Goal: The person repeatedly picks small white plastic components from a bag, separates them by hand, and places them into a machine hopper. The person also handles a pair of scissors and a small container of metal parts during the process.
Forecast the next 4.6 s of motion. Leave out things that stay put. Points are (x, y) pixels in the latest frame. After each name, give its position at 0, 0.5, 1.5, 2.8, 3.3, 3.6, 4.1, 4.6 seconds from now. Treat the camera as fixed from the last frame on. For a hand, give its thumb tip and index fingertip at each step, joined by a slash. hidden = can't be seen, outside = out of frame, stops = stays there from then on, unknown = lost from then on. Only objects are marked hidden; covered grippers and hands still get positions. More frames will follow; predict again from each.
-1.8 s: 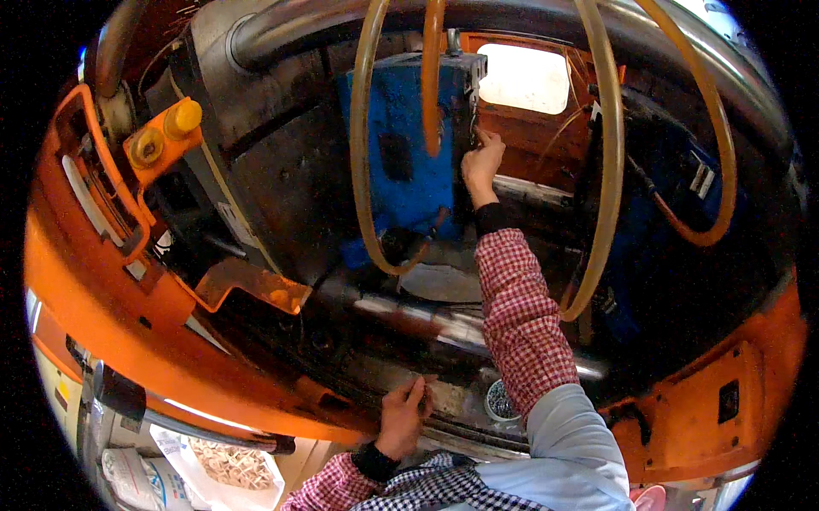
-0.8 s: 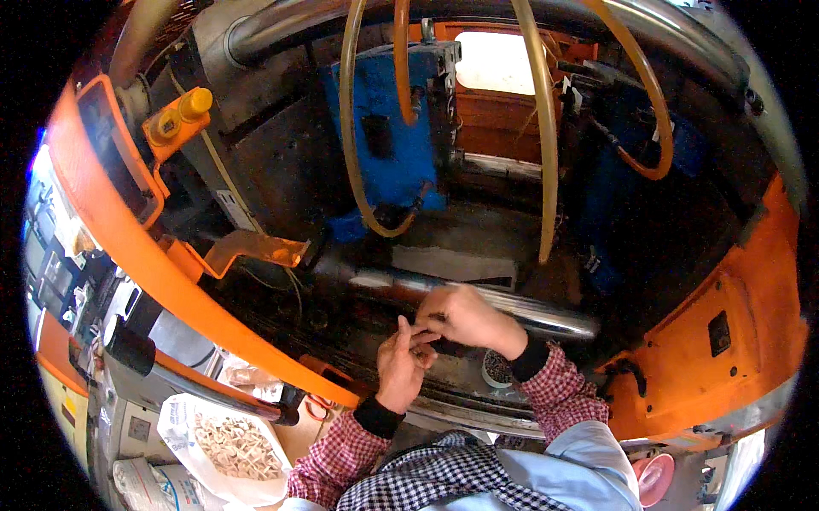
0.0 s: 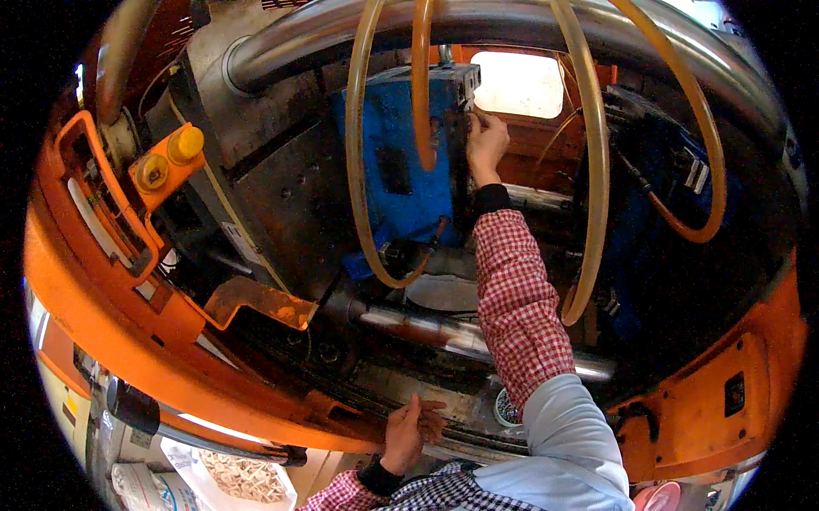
orange sliding safety door with window: (166, 364) (166, 364) (166, 364) (256, 250) (474, 327) (460, 354) (359, 341) (359, 341)
left hand: (415, 394)/(442, 406) (412, 400)/(437, 410) (418, 411)/(441, 424) (379, 479)/(377, 443) outside/(616, 501) outside/(651, 507) outside/(430, 504) outside
right hand: (473, 119)/(479, 118) (472, 142)/(466, 118) (481, 186)/(468, 168) (490, 497)/(496, 497) (458, 499)/(467, 489) (469, 500)/(473, 488) (376, 498)/(376, 488) (260, 476)/(271, 468)

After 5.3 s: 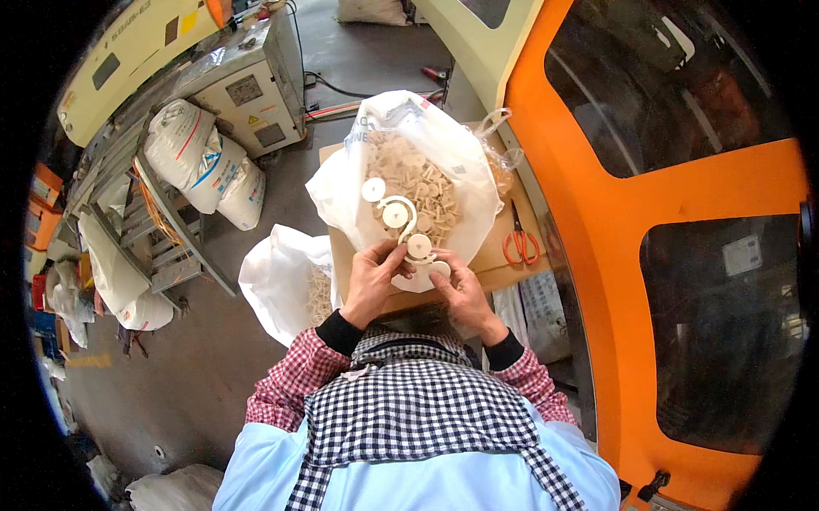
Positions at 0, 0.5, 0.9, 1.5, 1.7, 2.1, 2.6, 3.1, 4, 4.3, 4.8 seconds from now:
white plastic runner with round parts: (407, 230) (411, 210) (398, 222) (384, 229) (393, 226) (399, 225) (444, 244) (422, 237) (391, 247) (419, 269) (395, 272)
round white plastic part: (439, 271) (442, 235) (439, 251) hidden hidden hidden hidden hidden hidden hidden hidden
round white plastic part: hidden hidden hidden hidden hidden hidden (473, 250) (428, 209) (428, 253) (437, 225) hidden
left hand: (403, 247)/(412, 248) (410, 224)/(414, 225) (399, 235)/(403, 236) (382, 236)/(389, 238) (398, 240)/(400, 239) (398, 238)/(401, 239) (416, 258)/(420, 244) (404, 255)/(401, 245) (405, 258)/(402, 256) (414, 283)/(416, 265) (401, 275)/(414, 277)
right hand: (429, 274)/(430, 257) (442, 242)/(434, 237) (443, 247)/(441, 237) (427, 245)/(420, 218) (433, 247)/(425, 245) (432, 222)/(426, 201) (436, 239)/(428, 246) (441, 208)/(425, 198) (432, 244)/(432, 244) (437, 215)/(442, 222) (427, 285)/(416, 281)

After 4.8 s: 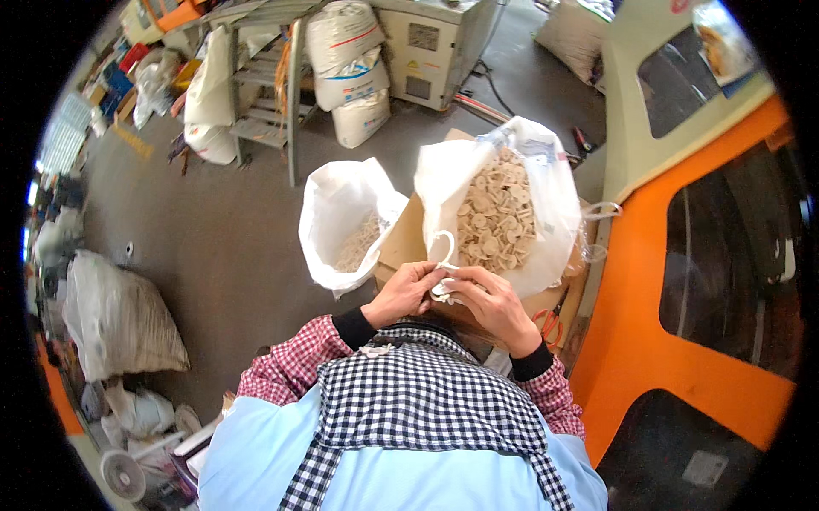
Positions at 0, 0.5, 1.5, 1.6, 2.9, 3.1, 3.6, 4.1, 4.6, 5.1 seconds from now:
orange sliding safety door with window: (685, 377) (685, 377) (685, 377) (685, 377) (685, 377) (685, 377) (685, 377) (685, 377) outside (687, 484)
white plastic runner with round parts: (443, 264) (413, 278) (406, 257) (407, 252) (338, 211) hidden hidden hidden hidden hidden
left hand: (445, 271)/(453, 281) (413, 271)/(420, 289) (400, 262)/(402, 259) (401, 255)/(403, 258) (329, 225)/(328, 213) (326, 221)/(322, 207) (410, 279)/(423, 262) outside outside outside
right hand: (459, 293)/(455, 284) (427, 302)/(423, 277) (432, 259)/(433, 277) (432, 258)/(430, 276) (522, 251)/(519, 263) (514, 273)/(519, 277) (501, 325)/(500, 328) (445, 454)/(450, 453) (446, 459)/(449, 460) (481, 441)/(488, 444)

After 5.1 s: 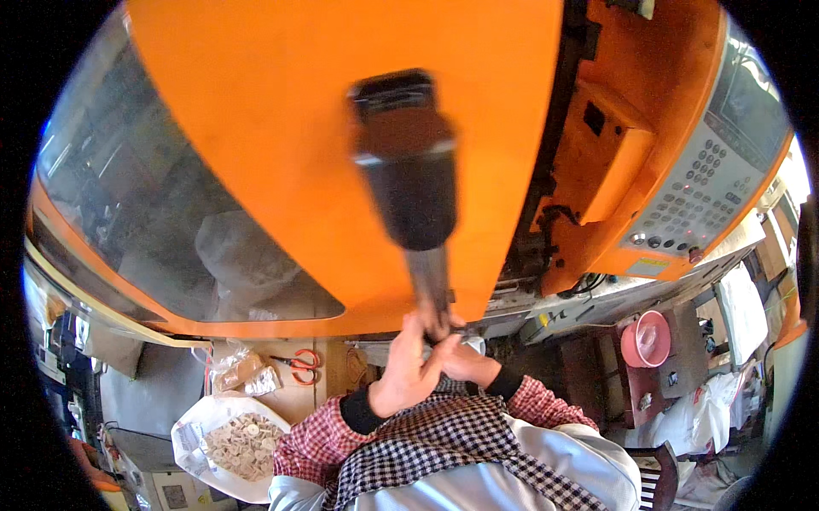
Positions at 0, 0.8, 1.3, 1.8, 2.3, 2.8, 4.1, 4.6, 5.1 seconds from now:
orange sliding safety door with window: (294, 179) (172, 279) (187, 282) stops
white plastic runner with round parts: hidden hidden hidden hidden (381, 80) (381, 80) (364, 288) (363, 360) (348, 378)
handful of small metal pins: hidden hidden (444, 254) (441, 265) (430, 280) (381, 329) (364, 369) hidden hidden
left hand: (447, 340)/(446, 320) (264, 344)/(245, 336) (411, 266)/(428, 269) (427, 255)/(439, 252) (422, 275)/(428, 275) (373, 312)/(381, 319) (356, 357)/(366, 358) (334, 374)/(333, 385) (345, 391)/(338, 395)
right hand: (434, 368)/(435, 357) (449, 261)/(442, 253) (446, 255)/(443, 251) (450, 253)/(445, 248) (433, 273)/(426, 257) (373, 140)/(370, 143) (404, 247)/(400, 246) (401, 324)/(397, 321) (357, 393)/(325, 364)

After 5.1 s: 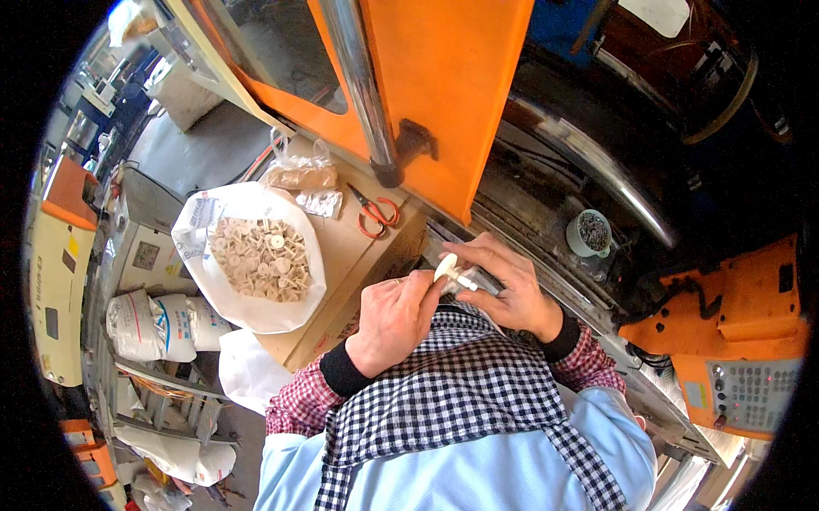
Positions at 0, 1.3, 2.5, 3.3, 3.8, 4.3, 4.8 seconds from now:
handful of small metal pins: hidden hidden (460, 279) (539, 234) (549, 209) hidden hidden
left hand: (441, 286)/(433, 285) (415, 241)/(418, 252) (450, 287)/(458, 283) (550, 229)/(557, 223) (555, 192)/(568, 195) (555, 199)/(560, 190) (532, 190)/(534, 198)
right hand: (455, 298)/(451, 245) (437, 236)/(441, 239) (474, 283)/(471, 268) (561, 229)/(562, 220) (580, 198)/(582, 194) (598, 148)/(596, 150) (603, 45)/(606, 51)

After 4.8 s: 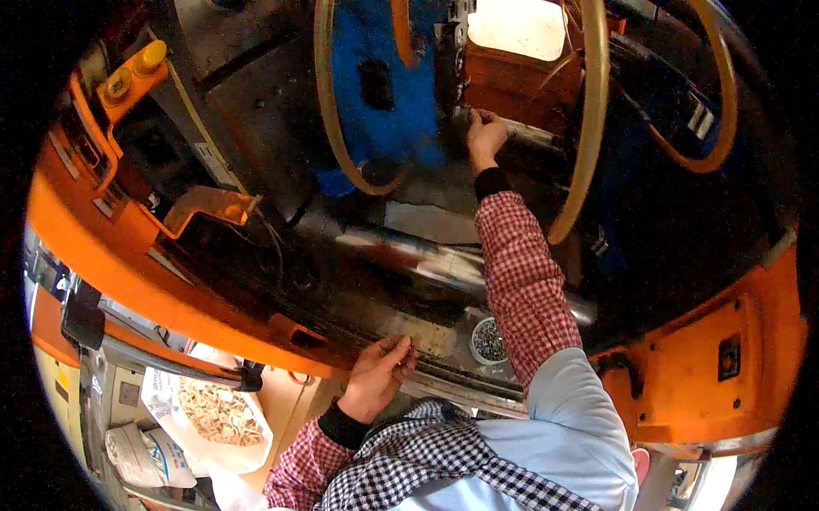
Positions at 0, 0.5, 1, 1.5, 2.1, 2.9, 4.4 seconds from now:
left hand: (400, 338)/(408, 341) (395, 346)/(402, 349) (391, 348)/(399, 350) (388, 306)/(399, 320) (406, 326)/(423, 321) (374, 330)/(390, 345) (390, 399)/(403, 402)
right hand: (469, 117)/(475, 122) (457, 108)/(461, 112) (453, 114)/(456, 112) (409, 258)/(409, 250) (467, 114)/(471, 115) (468, 94)/(476, 93) (504, 290)/(506, 285)

